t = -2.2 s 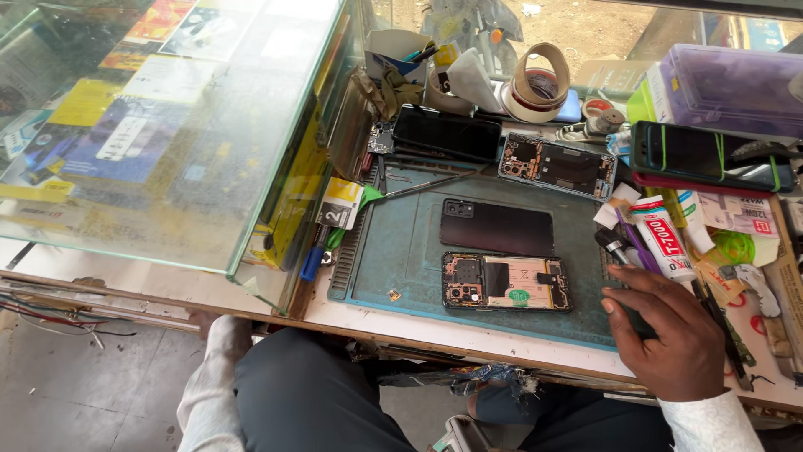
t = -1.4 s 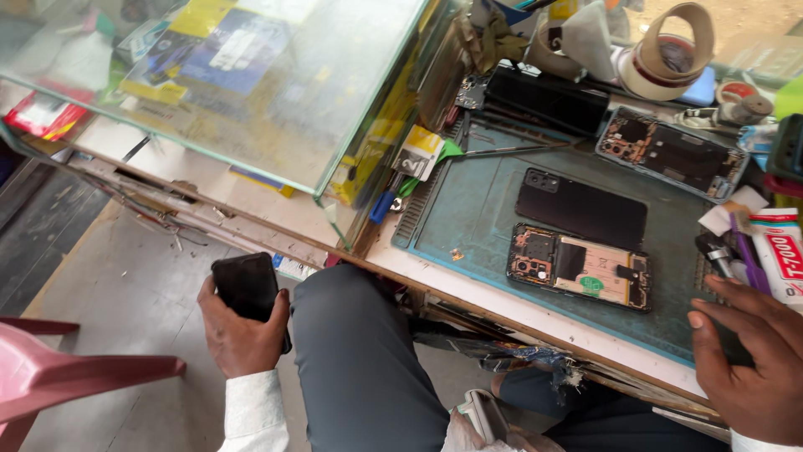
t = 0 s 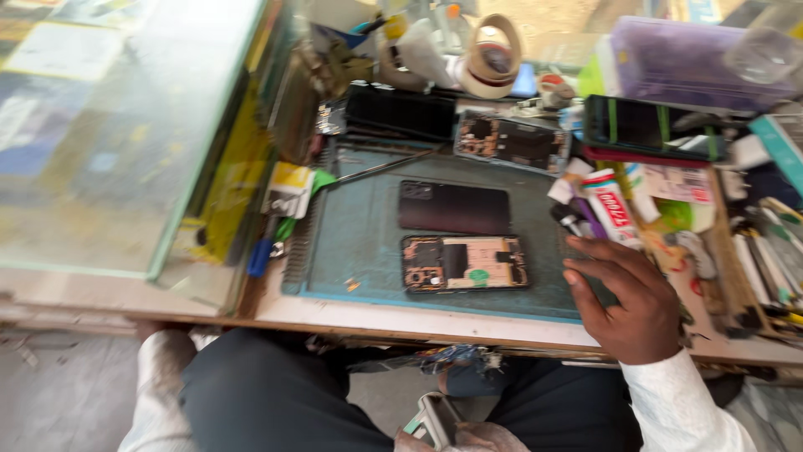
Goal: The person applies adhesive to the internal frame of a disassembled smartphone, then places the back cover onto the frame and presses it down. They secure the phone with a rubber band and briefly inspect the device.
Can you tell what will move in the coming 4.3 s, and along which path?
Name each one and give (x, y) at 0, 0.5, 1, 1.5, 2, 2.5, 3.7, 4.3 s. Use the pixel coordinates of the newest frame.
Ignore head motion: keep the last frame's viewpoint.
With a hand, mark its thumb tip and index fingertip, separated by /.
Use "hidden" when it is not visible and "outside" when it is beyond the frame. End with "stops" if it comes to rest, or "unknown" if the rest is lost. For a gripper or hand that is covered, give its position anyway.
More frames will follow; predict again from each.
black phone back cover: (454, 207) (461, 204) (459, 207) (468, 172) (477, 170) (484, 200) (498, 211) (478, 200)
left hand: (183, 264)/(171, 268) (192, 293)/(200, 287) (174, 346)/(175, 343) (376, 225)/(361, 187) (444, 168)/(442, 163) (462, 200)/(462, 194) (463, 201)/(460, 205) (437, 185)/(440, 185)
right hand: (572, 274)/(573, 262) (472, 213)/(472, 183) (455, 224)/(457, 178) (474, 163)/(478, 143) (489, 150)/(489, 142) (499, 177)/(507, 176) (515, 174)/(520, 178) (553, 135)/(557, 144)

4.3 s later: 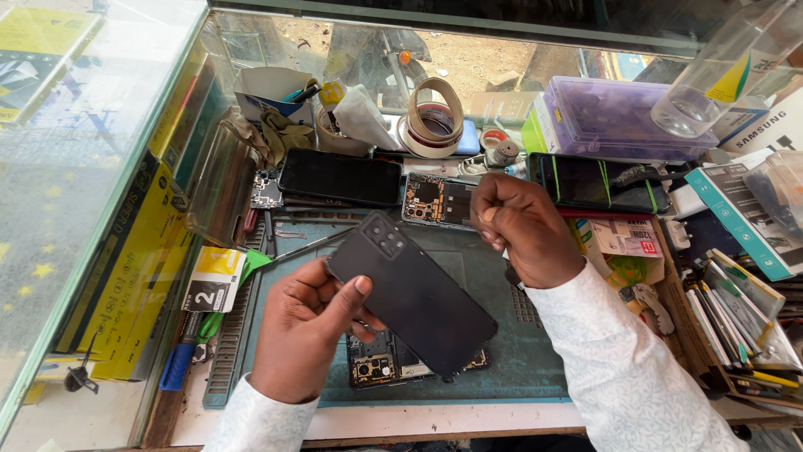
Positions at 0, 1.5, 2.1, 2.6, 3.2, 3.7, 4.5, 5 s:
black phone back cover: (412, 295) (337, 231) (361, 249) (363, 278) (368, 262) (369, 264) (365, 265) (370, 269)
left hand: (366, 281)/(371, 277) (294, 247)/(297, 245) (312, 258)/(319, 247) (310, 268)/(318, 232) (338, 323)/(301, 216) (336, 319)/(307, 238) (335, 320)/(302, 233) (342, 323)/(311, 239)
right hand: (486, 216)/(490, 225) (419, 268)/(424, 273) (453, 220)/(415, 250) (408, 326)/(393, 260) (401, 311)/(394, 224) (404, 310)/(391, 249) (402, 313)/(379, 232) (402, 318)/(373, 232)

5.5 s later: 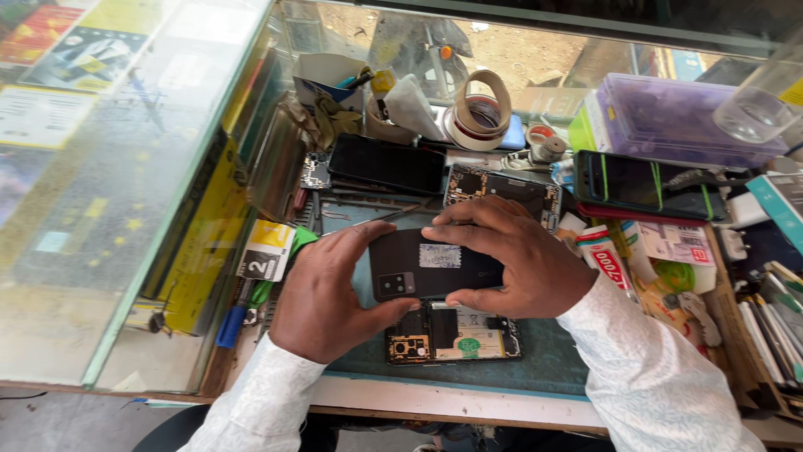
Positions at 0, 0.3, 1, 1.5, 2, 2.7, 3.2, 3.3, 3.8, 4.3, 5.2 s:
black phone back cover: (439, 262) (442, 266) (448, 276) (464, 281) (455, 327) (452, 331) (451, 332) (451, 331) (450, 332) (451, 332) (460, 325)
left hand: (410, 307)/(389, 225) (416, 313)/(391, 226) (420, 325)/(397, 242) (386, 339)/(379, 241) (373, 343)/(384, 290) (376, 352)/(386, 299) (378, 354)/(386, 300) (378, 354)/(386, 302) (375, 355)/(385, 299) (386, 369)/(397, 298) (427, 361)/(430, 291)
right hand: (452, 305)/(429, 231) (455, 306)/(430, 237) (464, 314)/(433, 248) (479, 318)/(444, 250) (479, 364)/(430, 290) (472, 378)/(424, 301) (468, 378)/(424, 302) (468, 377)/(425, 302) (469, 376)/(426, 303) (465, 383)/(427, 301) (499, 362)/(472, 291)

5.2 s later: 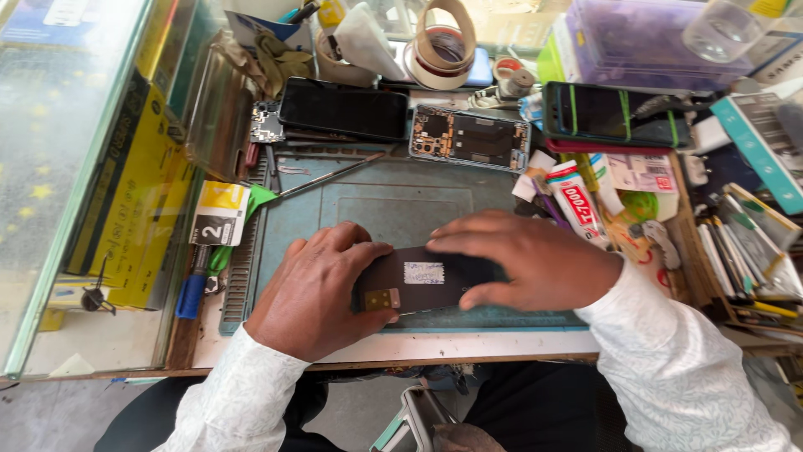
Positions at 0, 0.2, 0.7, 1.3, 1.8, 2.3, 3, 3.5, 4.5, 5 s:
black phone back cover: (424, 279) (428, 279) (428, 279) (433, 276) (435, 277) (439, 290) (441, 297) (446, 295) (440, 267) (437, 254)
opened smartphone body with battery: (424, 286) (428, 285) (428, 284) (433, 281) (435, 281) (441, 282) (442, 285) (448, 279) (431, 267) (439, 247)
left hand: (392, 319)/(391, 246) (392, 317)/(394, 247) (389, 318)/(393, 248) (415, 317)/(393, 252) (418, 326)/(410, 242) (414, 296)/(415, 256) (385, 304)/(382, 288) (383, 291)/(383, 271) (367, 281)/(380, 257) (382, 244)/(384, 227)
right hand: (465, 312)/(434, 243) (499, 314)/(469, 239) (494, 319)/(471, 255) (484, 306)/(476, 256) (484, 301)/(486, 230) (489, 287)/(496, 268) (500, 285)/(490, 264) (507, 296)/(496, 264) (489, 308)/(476, 285) (496, 270)/(490, 240)

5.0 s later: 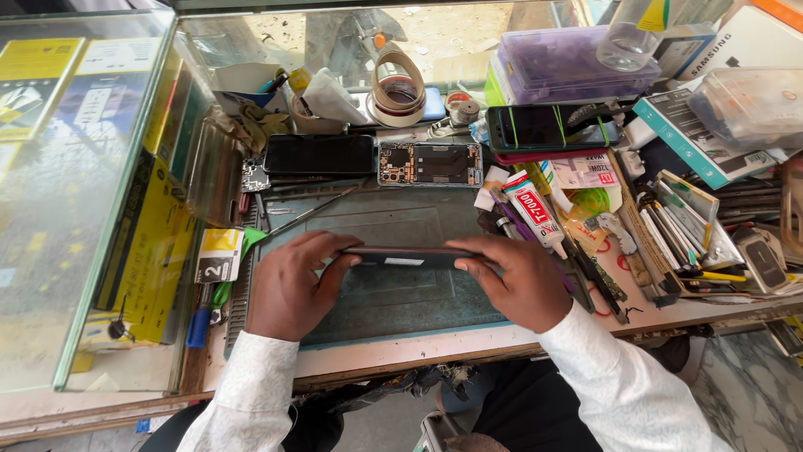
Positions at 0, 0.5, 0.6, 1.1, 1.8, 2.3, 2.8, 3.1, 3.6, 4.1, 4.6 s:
black phone back cover: (406, 260) (406, 269) (408, 266) (436, 274) hidden hidden hidden hidden hidden hidden hidden
opened smartphone body with battery: (406, 254) (406, 269) (408, 266) (436, 274) (365, 345) (379, 384) (387, 396) (356, 404) (374, 417) outside outside
green rubber band: hidden hidden hidden hidden hidden (462, 275) (411, 308) (413, 329) (402, 423) outside outside
left hand: (355, 257)/(355, 242) (367, 256)/(364, 231) (396, 279)/(380, 219) (425, 308)/(441, 233) (362, 325)/(410, 301) (368, 366)/(412, 287) (369, 378)/(417, 324) (347, 395)/(399, 356) (401, 433)/(406, 379) outside outside
right hand: (463, 269)/(454, 243) (456, 259)/(442, 239) (457, 259)/(442, 239) (496, 244)/(492, 230) (580, 215)/(583, 209) (484, 277)/(479, 273) (428, 306)/(423, 310) (426, 303)/(428, 323) (453, 421)/(486, 405) (722, 451)/(505, 356) outside

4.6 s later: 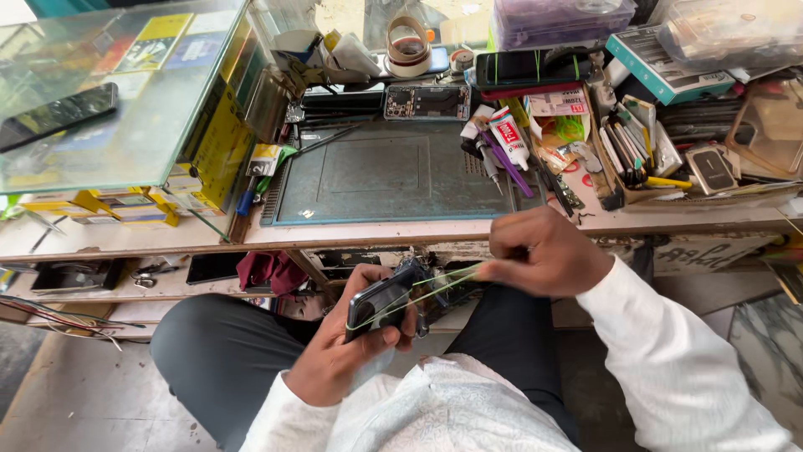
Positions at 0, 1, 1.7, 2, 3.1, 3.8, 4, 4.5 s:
black phone back cover: hidden (449, 268) (439, 240) (443, 228) (450, 216) (432, 170) (410, 189) (401, 217)
opened smartphone body with battery: (383, 305) (449, 268) (438, 242) (443, 230) (450, 218) (429, 176) (408, 193) (399, 218)
green rubber band: (420, 293) (453, 266) (444, 237) (453, 229) (459, 217) (481, 199) (462, 214) (420, 249)
left hand: (395, 336)/(396, 289) (444, 293)/(445, 229) (434, 276)/(430, 211) (429, 256)/(431, 196) (443, 252)/(434, 193) (369, 173)/(386, 131) (410, 174)/(390, 152) (408, 195)/(415, 173)
right hand: (478, 285)/(516, 274) (474, 301)/(481, 286) (453, 272)/(454, 197) (453, 263)/(447, 200) (455, 252)/(447, 182) (487, 209)/(473, 178) (460, 239)/(445, 202) (496, 199)/(500, 175)

